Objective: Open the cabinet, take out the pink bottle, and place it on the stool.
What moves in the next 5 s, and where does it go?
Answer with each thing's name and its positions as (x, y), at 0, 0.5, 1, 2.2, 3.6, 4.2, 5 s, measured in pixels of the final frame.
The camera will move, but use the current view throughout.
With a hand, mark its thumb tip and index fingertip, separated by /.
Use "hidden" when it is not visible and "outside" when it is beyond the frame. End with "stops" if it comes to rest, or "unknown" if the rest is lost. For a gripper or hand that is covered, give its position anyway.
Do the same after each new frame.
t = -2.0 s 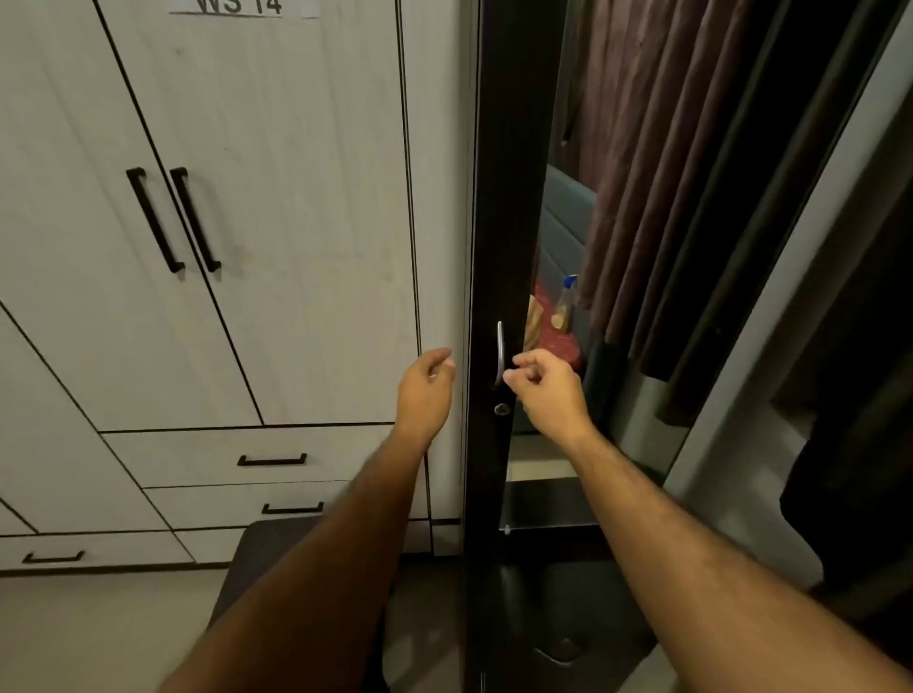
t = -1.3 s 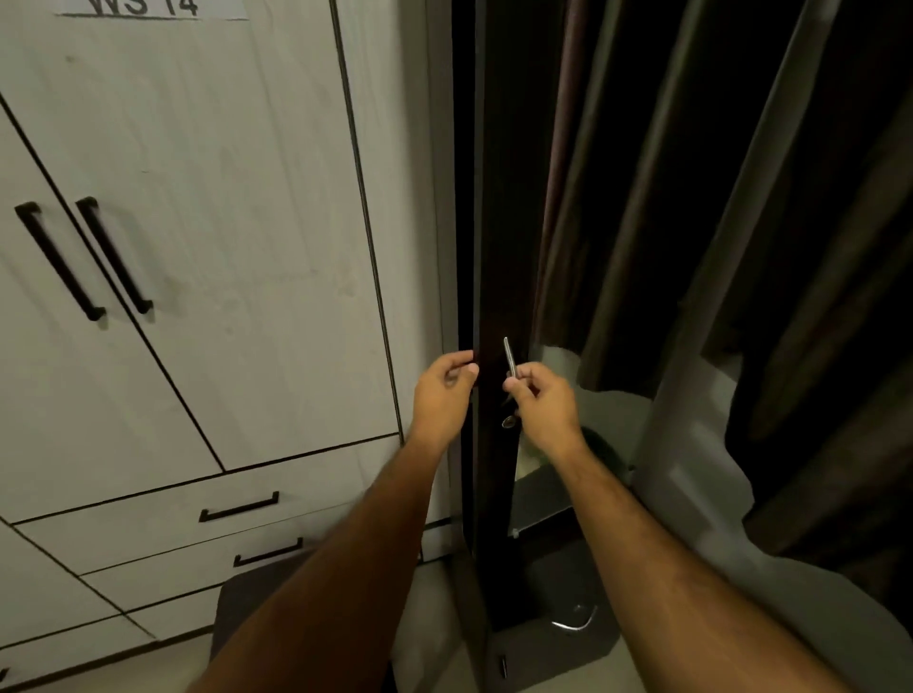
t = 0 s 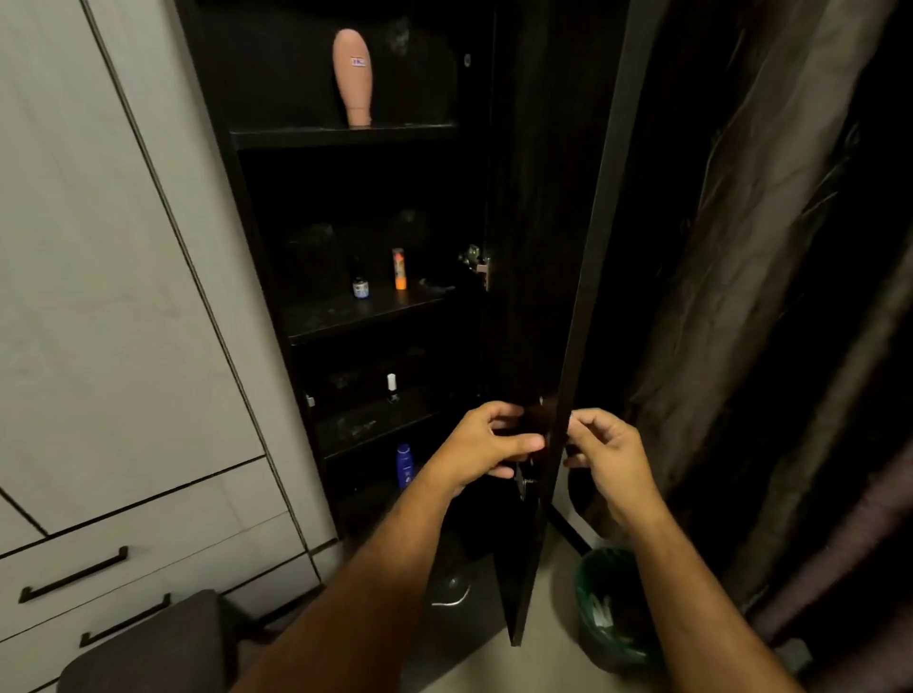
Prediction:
dark mirrored cabinet door: (549, 286) (593, 272) (597, 280) (567, 130) stops
pink bottle: (354, 77) (354, 77) (354, 77) (354, 77) (356, 75) (301, 70) (10, 341)
left hand: (542, 438)/(528, 409) (613, 424)/(581, 395) (634, 422)/(603, 389) (375, 316)/(365, 290) (342, 75)/(332, 54) (287, 67)/(273, 40) outside
right hand: (566, 420)/(556, 421) (647, 403)/(634, 394) (672, 415)/(665, 402) (422, 311)/(415, 315) (362, 78)/(366, 61) (308, 76)/(306, 56) (19, 340)/(25, 329)

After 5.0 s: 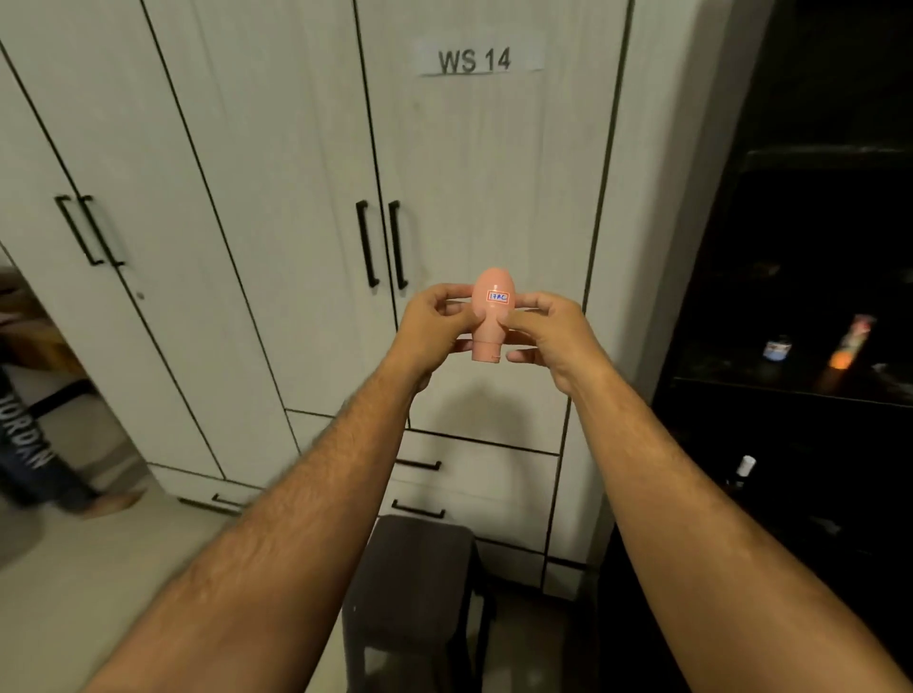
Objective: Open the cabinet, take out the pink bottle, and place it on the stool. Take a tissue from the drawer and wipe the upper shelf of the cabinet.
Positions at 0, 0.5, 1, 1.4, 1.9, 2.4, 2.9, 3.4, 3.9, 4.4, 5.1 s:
pink bottle: (492, 312) (440, 429) (421, 496) (418, 562) (420, 574) stops
left hand: (479, 312)/(476, 295) (431, 429)/(428, 418) (409, 490)/(407, 482) (403, 555)/(404, 545) (404, 568)/(406, 559) (407, 565)/(407, 558) (478, 547)/(475, 537) (631, 555)/(626, 538) (683, 686)/(672, 663) outside outside
right hand: (499, 314)/(501, 304) (441, 427)/(446, 423) (422, 489)/(428, 486) (416, 552)/(421, 551) (421, 566)/(426, 565) (431, 567)/(436, 565) (487, 546)/(487, 541) (663, 572)/(663, 562) outside outside outside

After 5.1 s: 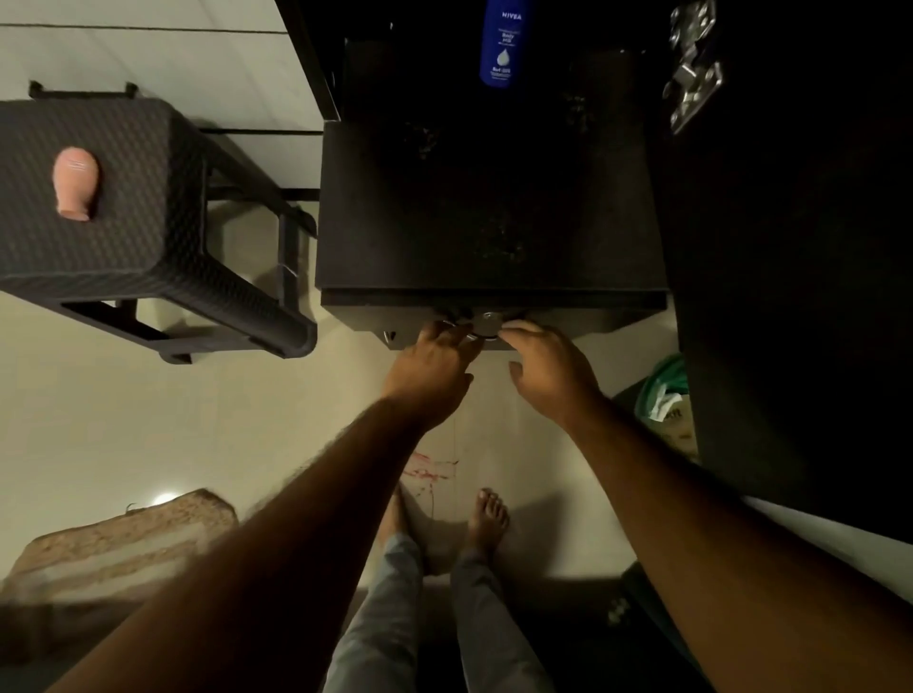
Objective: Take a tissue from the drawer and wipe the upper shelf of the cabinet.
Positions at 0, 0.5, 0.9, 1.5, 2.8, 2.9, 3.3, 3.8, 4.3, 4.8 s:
dark drawer with metal handle: (491, 314) (492, 339) (495, 381) (495, 428) (495, 428) (495, 428) (495, 428) (494, 430) (494, 374) (492, 309)
white tissue: hidden hidden hidden (481, 336) (497, 343) (495, 348) (476, 386) (426, 520) (434, 437) (430, 330)
left hand: (471, 375)/(481, 333) (470, 347)/(468, 345) (465, 419)/(464, 411) (471, 380)/(471, 355) (486, 323)/(492, 341) (494, 334)/(497, 353) (442, 356)/(461, 356) (383, 509)/(407, 500) (394, 414)/(405, 409) (392, 319)/(399, 316)
right hand: (511, 360)/(498, 326) (520, 339)/(528, 345) (512, 416)/(522, 412) (494, 336)/(484, 329) (516, 350)/(516, 348) (514, 356)/(514, 355) (542, 383)/(540, 383) (575, 491)/(567, 488) (565, 423)/(557, 414) (567, 333)/(565, 320)

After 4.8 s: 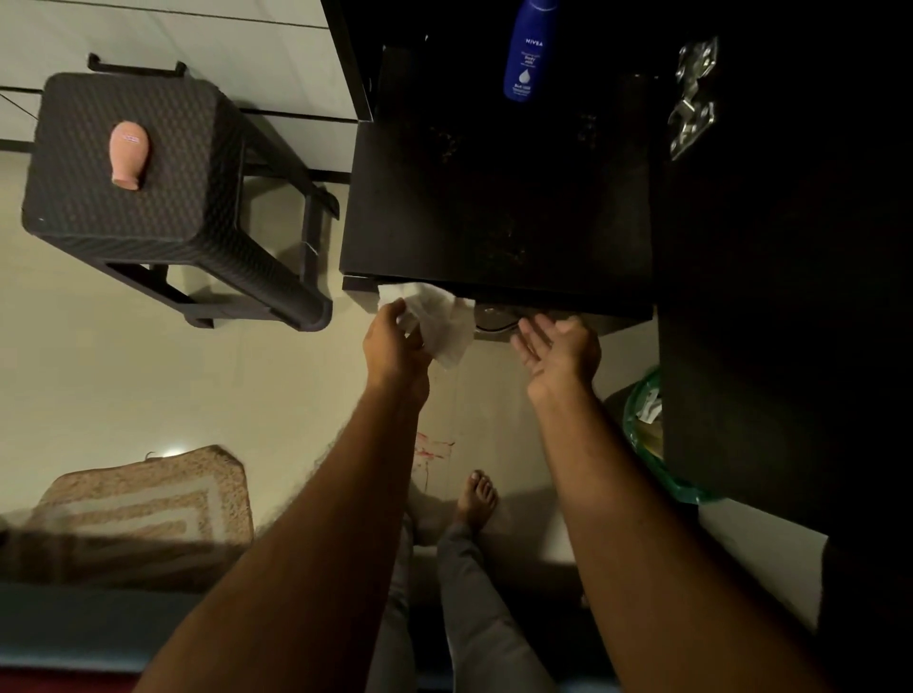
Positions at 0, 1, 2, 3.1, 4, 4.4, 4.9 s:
dark drawer with metal handle: (494, 304) (519, 351) hidden hidden hidden hidden hidden
white tissue: (437, 319) (475, 239) hidden hidden hidden hidden hidden
left hand: (404, 305)/(410, 303) (454, 194)/(474, 198) unknown
right hand: (559, 332)/(560, 320) (504, 222)/(506, 224) unknown

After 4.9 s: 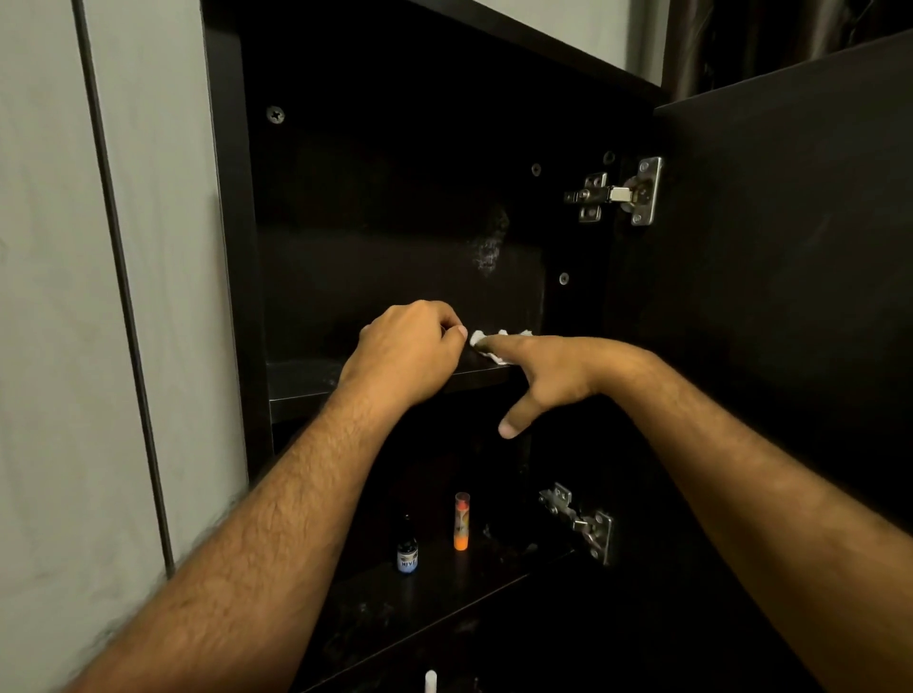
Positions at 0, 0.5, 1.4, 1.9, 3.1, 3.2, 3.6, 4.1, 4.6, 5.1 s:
white tissue: (496, 344) (514, 344) (518, 346) (498, 349) (441, 346) (459, 376) (416, 369) (410, 389) (414, 397) (377, 373)
left hand: (463, 324)/(465, 328) (460, 326)/(464, 330) (449, 308)/(458, 312) (406, 310)/(409, 300) (309, 320)/(254, 214) (303, 321)/(247, 216) (277, 313)/(207, 212) (258, 313)/(198, 223) (256, 316)/(202, 231) (238, 318)/(203, 239)
right hand: (503, 433)/(481, 343) (493, 413)/(501, 345) (512, 337)/(496, 344) (492, 345)/(469, 346) (400, 352)/(404, 365) (432, 346)/(422, 354) (387, 360)/(382, 365) (382, 371)/(379, 379) (364, 372)/(374, 382) (331, 410)/(361, 388)

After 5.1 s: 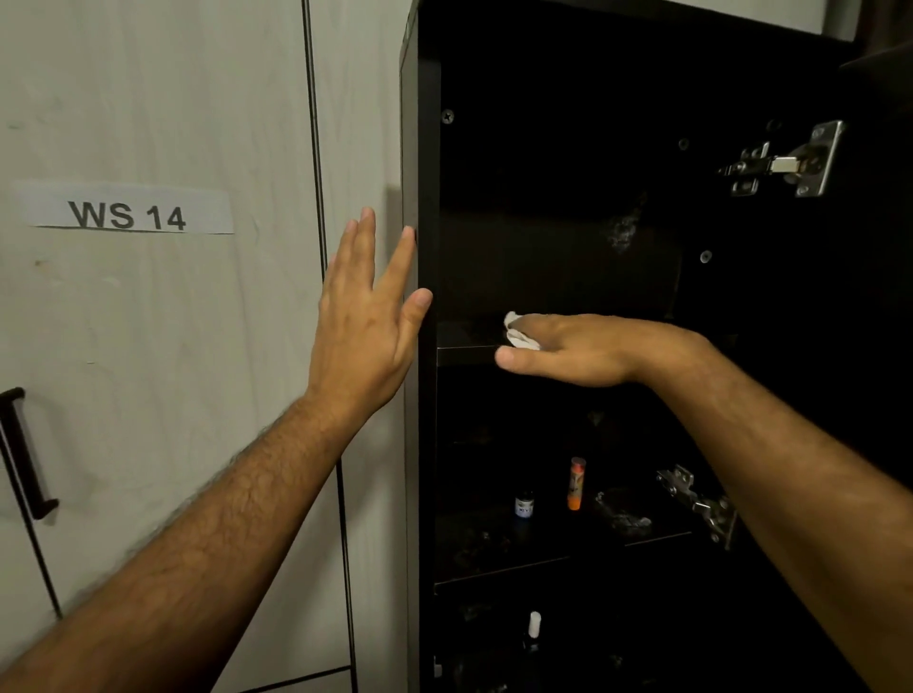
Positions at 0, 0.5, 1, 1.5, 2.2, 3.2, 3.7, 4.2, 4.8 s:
white tissue: (521, 333) (501, 343) (449, 332) (511, 349) (448, 372) (639, 360) (679, 324) hidden hidden
left hand: (421, 283)/(398, 222) (420, 284)/(390, 224) (425, 285)/(398, 224) (421, 285)/(392, 229) (428, 286)/(405, 230) (569, 287)/(553, 234) (596, 282)/(579, 242) (591, 283)/(579, 247) (605, 270)/(598, 233)
right hand: (490, 355)/(502, 347) (494, 425)/(479, 328) (429, 412)/(428, 314) (497, 421)/(486, 335) (445, 351)/(433, 327) (632, 349)/(605, 328) (708, 340)/(670, 330) (714, 340)/(696, 340) (720, 229)/(700, 218)

